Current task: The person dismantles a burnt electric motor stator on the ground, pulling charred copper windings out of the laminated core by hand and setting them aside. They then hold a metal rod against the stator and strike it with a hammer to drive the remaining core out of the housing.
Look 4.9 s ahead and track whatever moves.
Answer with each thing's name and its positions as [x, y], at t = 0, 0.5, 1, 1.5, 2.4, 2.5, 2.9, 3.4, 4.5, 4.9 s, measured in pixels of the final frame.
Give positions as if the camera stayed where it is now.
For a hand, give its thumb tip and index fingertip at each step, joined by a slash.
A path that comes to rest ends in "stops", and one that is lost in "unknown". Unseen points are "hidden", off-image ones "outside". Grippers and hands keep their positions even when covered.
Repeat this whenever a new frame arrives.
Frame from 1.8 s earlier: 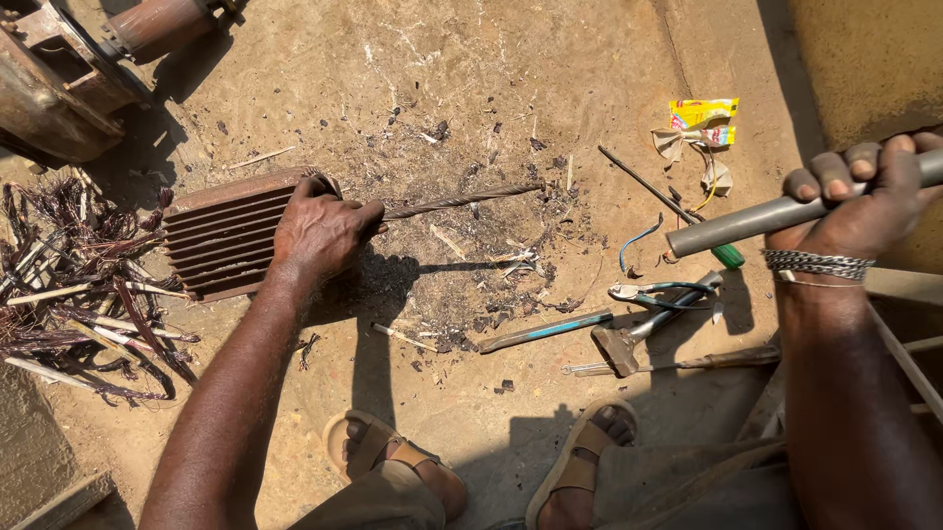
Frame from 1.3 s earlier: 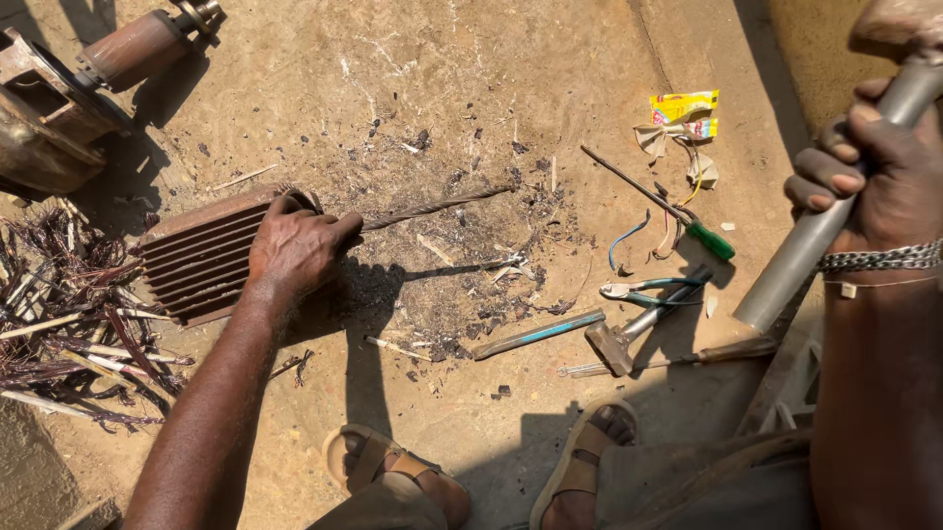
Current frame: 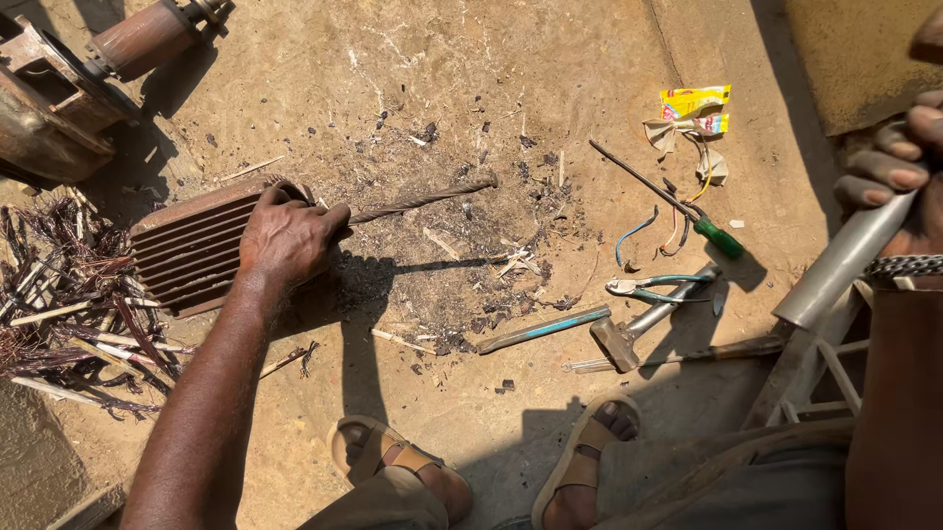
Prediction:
finned motor stator housing: [211, 246] [198, 248] [194, 251] [247, 224] [291, 178] [270, 201] [270, 201] [309, 190] [297, 198] [284, 203]
long metal rod: [413, 203] [394, 194] [389, 214] [427, 171] [443, 178] [445, 179] [452, 182] [489, 178] [482, 187] [482, 195]
large steel-handled hammer: [877, 213] [683, 216] [527, 253] [588, 223] [552, 220] stops
left hand: [327, 227]/[328, 231] [317, 226]/[323, 222] [303, 228]/[328, 217] [341, 196]/[343, 199] [466, 112]/[452, 94] [473, 92]/[448, 45] [294, 236]/[233, 219] [272, 188]/[285, 226] [265, 193]/[275, 214] [235, 194]/[261, 205]
right hand: [905, 118]/[906, 151] [667, 207]/[663, 192] [498, 254]/[496, 228] [590, 232]/[600, 199] [450, 145]/[460, 120] [450, 152]/[469, 131] [461, 184]/[500, 185] [496, 183]/[525, 191] [473, 178]/[501, 197] [471, 198]/[493, 213]

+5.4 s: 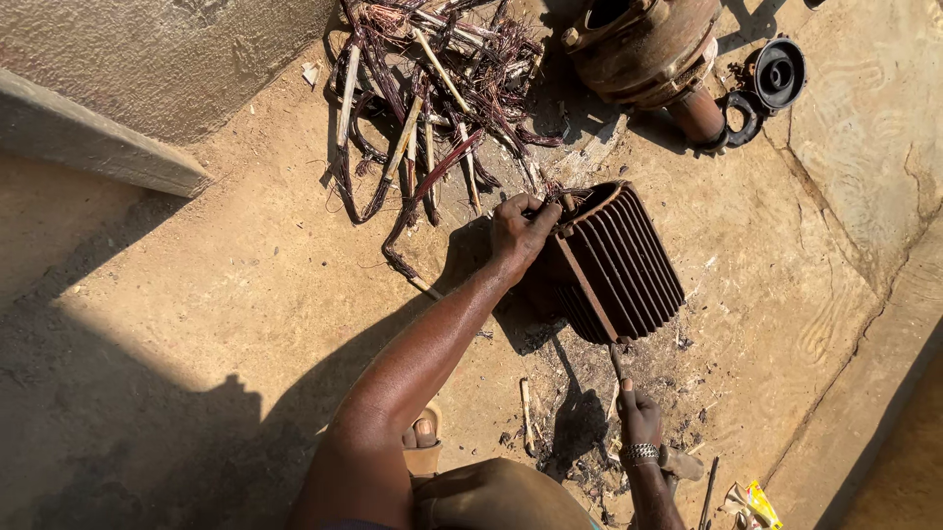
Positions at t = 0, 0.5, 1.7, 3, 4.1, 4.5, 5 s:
finned motor stator housing: [614, 264] [608, 272] [605, 257] [597, 267] [605, 271] [619, 278] [615, 288]
long metal rod: [619, 372] [616, 372] [621, 354] [620, 364] [653, 399] stops
blue flat chisel: [581, 509] [581, 509] [581, 509] [581, 509] [625, 469] [919, 260] [628, 159]
left hand: [560, 202]/[543, 215] [551, 218]/[533, 221] [568, 178]/[539, 170] [539, 201]/[523, 212] [553, 209]/[553, 215] [563, 214]/[565, 225] [570, 221]/[578, 218]
right hand: [625, 366]/[612, 395] [617, 368]/[607, 395] [617, 346]/[608, 371] [614, 358]/[610, 372] [620, 487]/[627, 460] [891, 381]/[884, 363] [622, 162]/[621, 148]

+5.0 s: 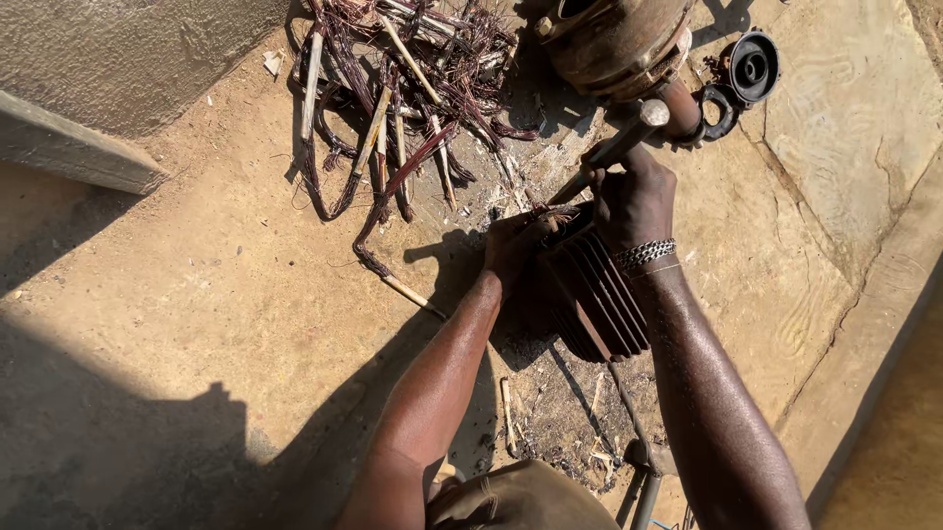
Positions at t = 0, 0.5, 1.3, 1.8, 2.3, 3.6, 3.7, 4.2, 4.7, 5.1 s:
finned motor stator housing: [597, 287] [602, 283] [589, 291] [598, 281] [569, 262] [557, 252] [551, 249] [543, 242] [687, 327] [688, 337]
long metal rod: [628, 408] [628, 408] [628, 408] [628, 408] [628, 408] [628, 408] [628, 408] [628, 408] [628, 408] [607, 356]
large steel-handled hammer: [648, 486] [648, 486] [648, 486] [648, 486] [622, 481] [606, 497] [613, 504] [606, 490] [591, 460] [595, 499]
blue flat chisel: [607, 155] [672, 144] [625, 154] [618, 429] [569, 478] stops
left hand: [550, 220]/[559, 217] [551, 223]/[551, 228] [538, 225]/[539, 219] [533, 219]/[535, 223] [475, 191]/[480, 194] [470, 167]/[486, 153] [464, 165]/[479, 153] [460, 159]/[475, 150] [572, 269]/[589, 252] [576, 363]/[567, 345]
right hand: [602, 158]/[600, 144] [647, 137]/[679, 108] [603, 159]/[625, 137] [596, 426]/[606, 417] [601, 473]/[634, 477] [626, 477]/[604, 457] [635, 489]/[615, 465] [618, 472]/[599, 453] [598, 437]/[576, 418] [597, 486]/[586, 462]

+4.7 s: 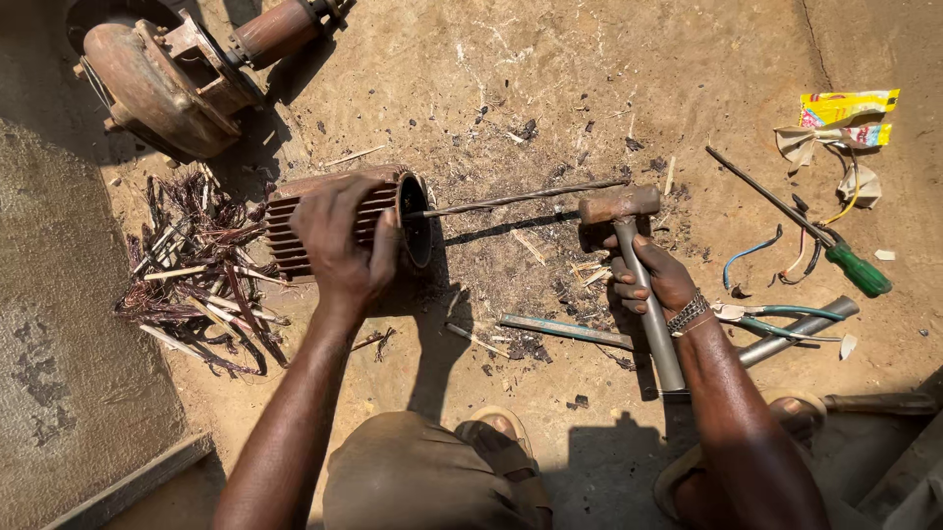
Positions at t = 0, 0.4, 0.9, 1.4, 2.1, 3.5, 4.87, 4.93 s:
finned motor stator housing: [346, 224] [414, 205] stops
long metal rod: [519, 197] [516, 203] [510, 214] [499, 218] [496, 213] [447, 218] [401, 247] [407, 243]
large steel-handled hammer: [638, 268] [699, 286] [735, 267] outside outside [718, 251] [632, 285] [721, 263]
left hand: [382, 217]/[372, 194] [551, 211]/[531, 208] [510, 208]/[503, 216] [501, 220]/[495, 229] [492, 218]/[487, 226] [444, 234]/[445, 233] [414, 256]/[418, 253] [411, 256]/[416, 253]
right hand: [639, 235]/[608, 242] [694, 267]/[663, 260] [692, 258]/[683, 249] outside outside [661, 261]/[679, 251] [603, 309]/[599, 286] [680, 304]/[677, 282]

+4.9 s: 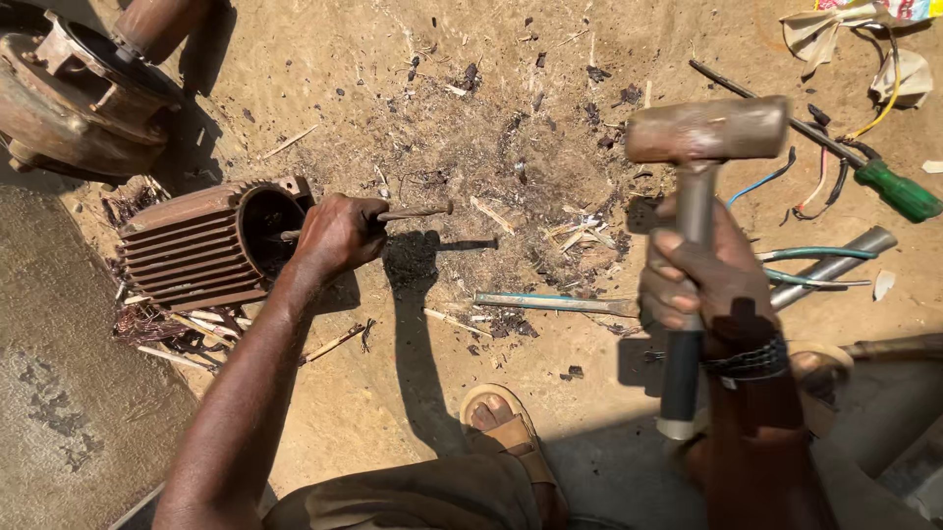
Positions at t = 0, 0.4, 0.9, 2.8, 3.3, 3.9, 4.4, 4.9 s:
finned motor stator housing: [211, 244] [211, 244] [211, 244] [211, 244] [211, 244] [183, 243] [291, 167] [314, 148]
long metal rod: [373, 219] [352, 204] [350, 212] [346, 186] [343, 192] [322, 203] [322, 203] [494, 53]
large steel-handled hammer: [694, 228] [504, 282] [713, 252] [772, 179] [606, 179] [618, 196] [624, 167] [619, 158]
left hand: [383, 230]/[387, 227] [360, 222]/[359, 214] [356, 229]/[353, 229] [346, 199]/[349, 199] [316, 218]/[323, 182] [215, 245]/[115, 216] [351, 164]/[268, 113] [424, 98]/[441, 94]
right hand: [670, 258]/[667, 229] [508, 271]/[513, 249] [543, 230]/[560, 211] [730, 146]/[750, 127] [584, 199]/[603, 179] [607, 209]/[618, 168] [615, 188]/[628, 150] [615, 179]/[633, 139]

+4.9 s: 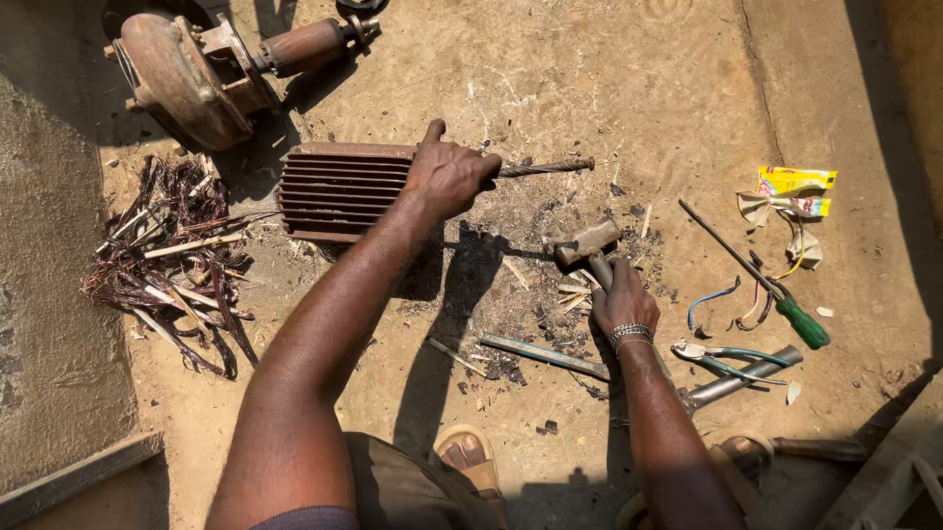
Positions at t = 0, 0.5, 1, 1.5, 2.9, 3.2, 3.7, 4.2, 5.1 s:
finned motor stator housing: [361, 193] [349, 193] [334, 194] [327, 198] [325, 196] [310, 191] [312, 194] [320, 193] [320, 196]
long metal rod: [523, 171] [501, 194] [469, 194] [472, 206] [465, 188] [461, 212] [468, 183] [475, 204] [466, 196]
large steel-handled hammer: [601, 272] [658, 303] [604, 278] [883, 329] hidden [584, 297] [694, 302] [633, 310] [852, 306]
left hand: [469, 183]/[481, 185] [441, 177]/[473, 171] [408, 183]/[440, 182] [410, 189]/[438, 192] [437, 203]/[434, 188] [404, 188]/[412, 192] [409, 191]/[379, 125] [407, 227]/[448, 186] [409, 192]/[419, 191]
right hand: [595, 288]/[614, 261] [675, 280]/[648, 278] [588, 277]/[591, 269] outside unknown

